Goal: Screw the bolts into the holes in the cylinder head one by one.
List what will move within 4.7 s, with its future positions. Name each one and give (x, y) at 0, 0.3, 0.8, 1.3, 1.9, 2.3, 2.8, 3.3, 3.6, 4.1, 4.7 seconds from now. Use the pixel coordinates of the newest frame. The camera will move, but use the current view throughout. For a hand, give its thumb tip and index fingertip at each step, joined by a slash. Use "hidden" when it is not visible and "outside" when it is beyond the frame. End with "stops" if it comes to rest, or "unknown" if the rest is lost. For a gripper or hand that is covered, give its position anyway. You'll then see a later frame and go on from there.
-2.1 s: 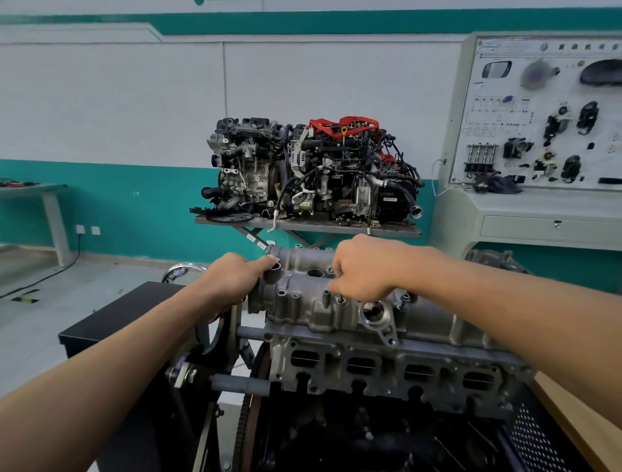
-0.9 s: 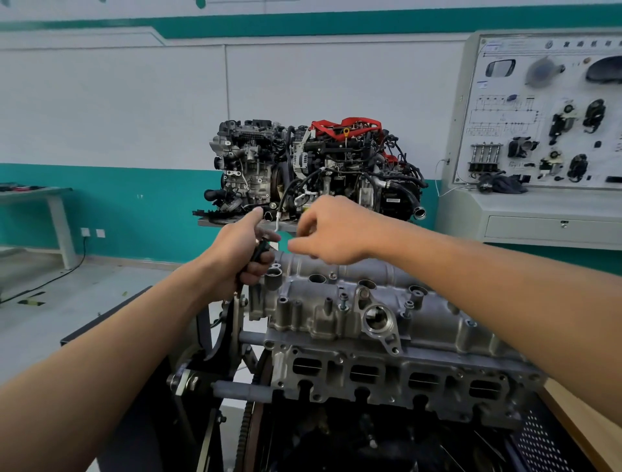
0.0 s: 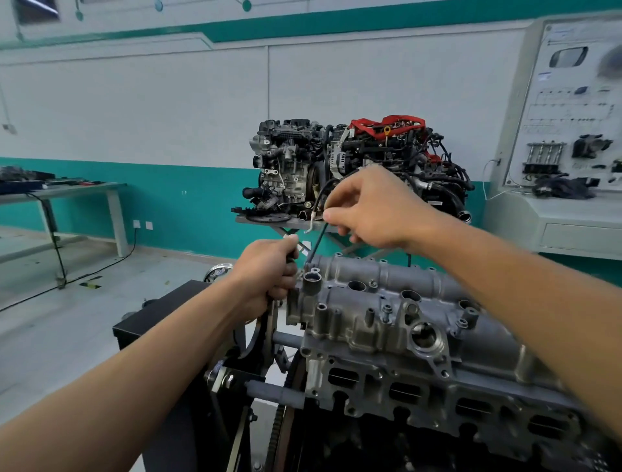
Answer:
long steel bolt: (317, 243) (324, 289) (320, 306) (320, 305) (322, 304) (321, 306) (321, 304) stops
long steel bolt: (291, 257) hidden hidden hidden hidden hidden hidden (263, 269) (290, 246) (347, 239) hidden
left hand: (294, 235)/(291, 253) (313, 260)/(291, 288) (307, 266)/(300, 285) (307, 269)/(307, 295) (316, 269)/(294, 300) (312, 269)/(291, 292) (311, 269)/(293, 294) (283, 221)/(283, 272) (270, 179)/(318, 218) (366, 193)/(371, 219) (378, 224)/(389, 233)
right hand: (324, 213)/(322, 218) (324, 260)/(322, 264) (315, 297)/(321, 297) (306, 288)/(336, 291) (333, 284)/(326, 299) (302, 285)/(338, 294) (299, 295)/(336, 295) (305, 295)/(336, 300) (311, 208)/(331, 223) (358, 218)/(360, 220) (431, 231)/(426, 229)

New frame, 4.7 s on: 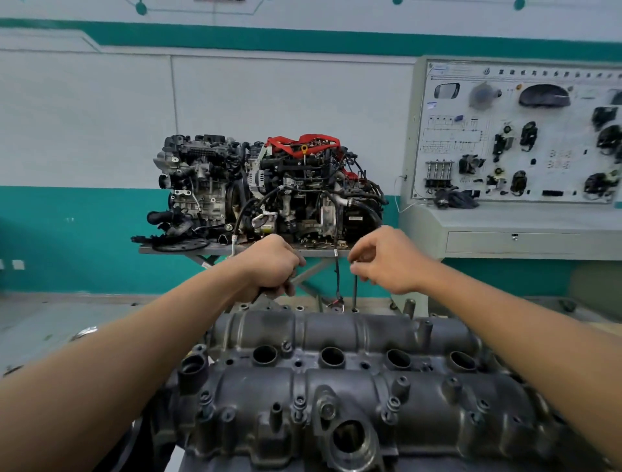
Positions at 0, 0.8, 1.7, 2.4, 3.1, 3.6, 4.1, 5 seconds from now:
long steel bolt: (355, 290) hidden hidden (358, 312) (357, 310) stops
long steel bolt: hidden hidden hidden hidden hidden (236, 270) (244, 283) (244, 295)
left hand: (290, 262)/(304, 272) (314, 271)/(306, 271) (307, 303)/(302, 285) (319, 298)/(300, 295) (302, 301)/(309, 301) (243, 229)/(241, 247) (254, 233)/(246, 259) (273, 303)/(261, 252)
right hand: (350, 266)/(345, 263) (340, 306)/(352, 305) (330, 289)/(370, 303) (345, 304)/(366, 303) (338, 293)/(373, 301) (315, 258)/(357, 279) (317, 272)/(358, 291) (283, 264)/(315, 283)

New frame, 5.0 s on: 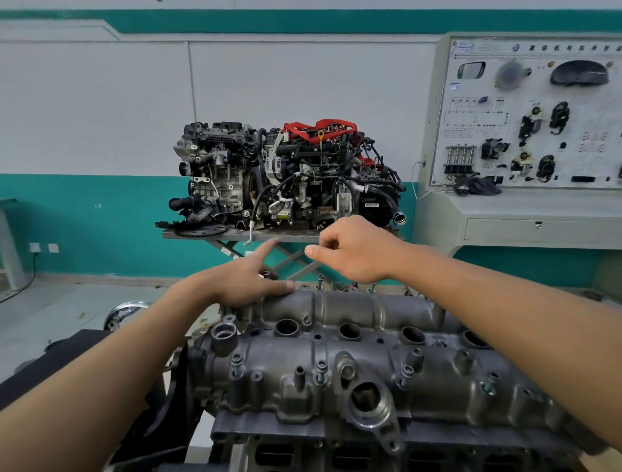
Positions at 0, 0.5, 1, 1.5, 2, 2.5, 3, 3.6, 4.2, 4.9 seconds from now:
long steel bolt: (266, 273) (266, 285) (267, 283) (266, 287) (265, 285) (266, 279) hidden hidden hidden hidden
left hand: (294, 282)/(282, 235) (269, 298)/(253, 282) (270, 297)/(253, 289) (269, 296)/(254, 288) (268, 297)/(253, 288) (276, 293)/(258, 292) (265, 276)/(280, 275) (327, 280)/(320, 277) (320, 277)/(332, 283) (333, 280)/(315, 264)
right hand: (304, 244)/(334, 263) (250, 276)/(279, 274) (255, 265)/(269, 268) (245, 271)/(280, 275) (241, 271)/(276, 268) (298, 277)/(315, 273) (304, 274)/(338, 272) (362, 279)/(387, 287) (354, 272)/(385, 279) (369, 281)/(383, 284)

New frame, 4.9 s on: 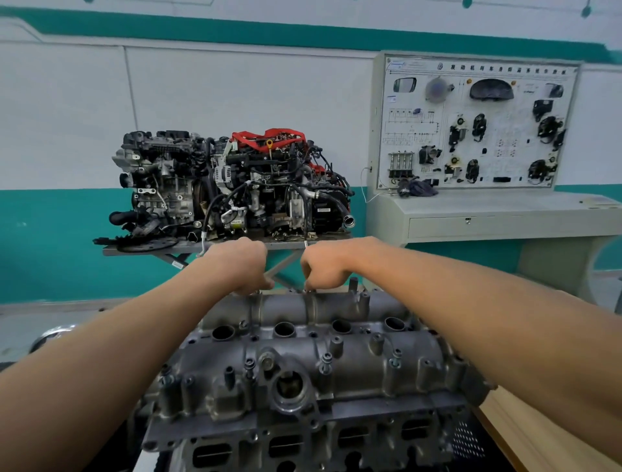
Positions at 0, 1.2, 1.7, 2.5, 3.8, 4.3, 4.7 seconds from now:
bunch of short dark bolts: hidden outside outside outside (424, 320) (311, 254) (280, 300)
short dark bolt: hidden hidden hidden hidden (429, 307) (337, 242) (373, 324)
left hand: (272, 283)/(252, 270) outside outside outside (432, 294)/(448, 309) (323, 239)/(327, 257) (302, 283)/(312, 293)
right hand: (305, 282)/(318, 284) outside outside outside (433, 317)/(413, 308) (339, 228)/(345, 233) (366, 319)/(372, 318)

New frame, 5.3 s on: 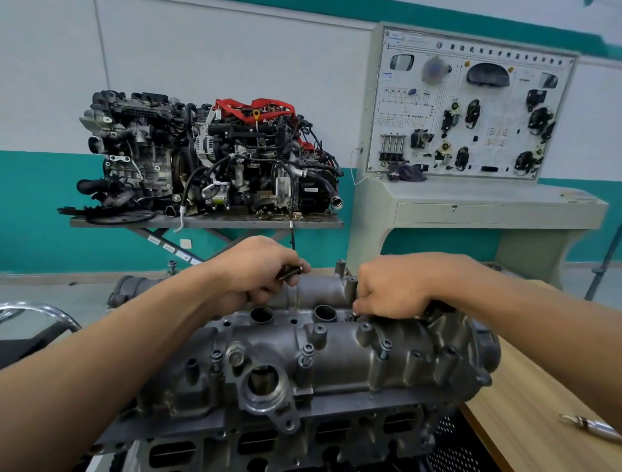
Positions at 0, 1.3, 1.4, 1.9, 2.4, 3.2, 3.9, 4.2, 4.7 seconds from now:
short dark bolt: hidden (300, 318) (300, 319) (293, 317) (293, 317) (228, 317) (225, 320) stops
short dark bolt: hidden hidden hidden (342, 279) (295, 316) stops
left hand: (300, 262)/(308, 274) (309, 319)/(295, 311) (306, 319)/(297, 314) (287, 275)/(290, 277) (226, 251)/(232, 269) (244, 305)/(233, 301) (206, 254)/(202, 257) (154, 276)/(159, 280) (133, 289)/(162, 275)
right hand: (351, 298)/(382, 310) (353, 311)/(350, 312) (353, 312)/(347, 312) (336, 287)/(337, 293) (292, 317)/(296, 312) (276, 310)/(307, 310) (228, 310)/(225, 305) (215, 319)/(241, 315) (208, 311)/(243, 309)

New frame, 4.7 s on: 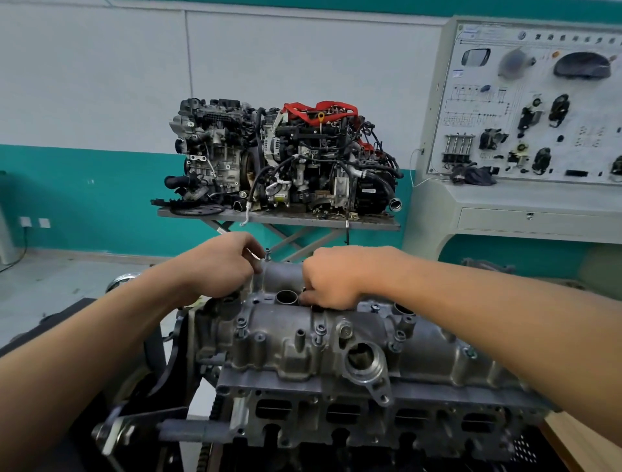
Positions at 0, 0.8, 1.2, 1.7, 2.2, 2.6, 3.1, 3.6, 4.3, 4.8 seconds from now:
short dark bolt: hidden (249, 251) (246, 260) (255, 300) stops
left hand: (242, 269)/(263, 260) (246, 250)/(253, 236) (233, 240)/(233, 244) (239, 276)/(245, 275) (239, 275)/(242, 272) (235, 277)/(240, 274) stops
right hand: (300, 294)/(332, 296) (241, 251)/(246, 251) (246, 254)/(251, 257) (255, 293)/(259, 299) (243, 280)/(260, 282) (242, 285)/(259, 286) (241, 267)/(284, 272) (377, 311)/(372, 309) (359, 303)/(395, 307) (374, 289)/(407, 293)

